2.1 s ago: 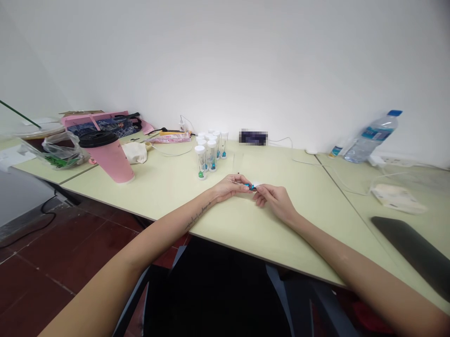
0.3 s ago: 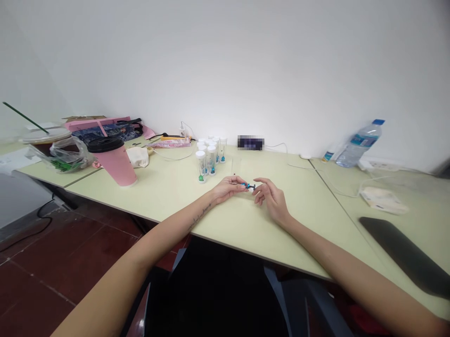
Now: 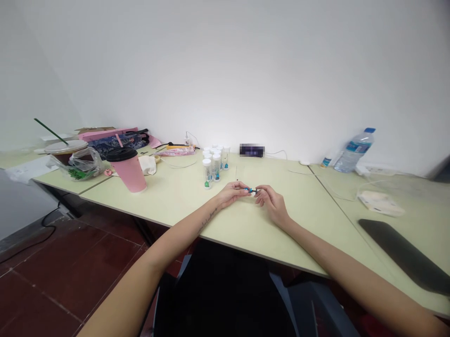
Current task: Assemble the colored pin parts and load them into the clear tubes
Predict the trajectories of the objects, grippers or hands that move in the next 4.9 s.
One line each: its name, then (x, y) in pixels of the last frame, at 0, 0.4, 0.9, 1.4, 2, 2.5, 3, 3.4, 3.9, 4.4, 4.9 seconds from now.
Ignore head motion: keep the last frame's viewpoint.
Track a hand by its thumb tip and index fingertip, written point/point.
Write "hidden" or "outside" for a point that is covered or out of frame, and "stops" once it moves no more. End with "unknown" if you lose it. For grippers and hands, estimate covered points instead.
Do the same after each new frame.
right hand: (262, 191)/(256, 189) (256, 195)/(255, 191) (258, 192)/(256, 199) (266, 187)/(257, 191) stops

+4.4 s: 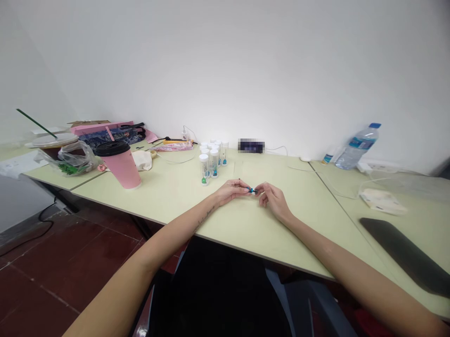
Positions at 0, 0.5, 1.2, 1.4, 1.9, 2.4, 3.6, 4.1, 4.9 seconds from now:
right hand: (266, 183)/(257, 190) (263, 184)/(255, 190) (256, 189)/(254, 194) (259, 186)/(254, 189) (263, 184)/(255, 189) stops

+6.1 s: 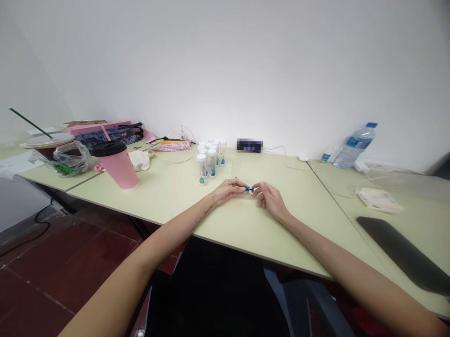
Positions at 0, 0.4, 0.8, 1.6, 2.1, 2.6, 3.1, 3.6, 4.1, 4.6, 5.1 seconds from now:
right hand: (262, 182)/(253, 190) (262, 183)/(253, 189) (261, 183)/(252, 189) (261, 183)/(253, 191) (270, 179)/(275, 180) (286, 169)/(292, 170) (289, 168)/(294, 169) (289, 168)/(293, 170) (267, 175)/(268, 174) (258, 181)/(259, 184) (254, 186)/(252, 184)

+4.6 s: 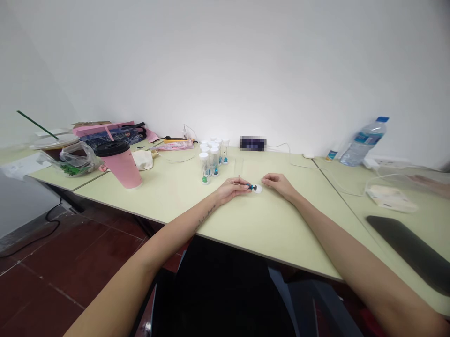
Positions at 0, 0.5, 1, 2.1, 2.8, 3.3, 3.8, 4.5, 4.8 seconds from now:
right hand: (262, 180)/(263, 183) (258, 184)/(256, 183) stops

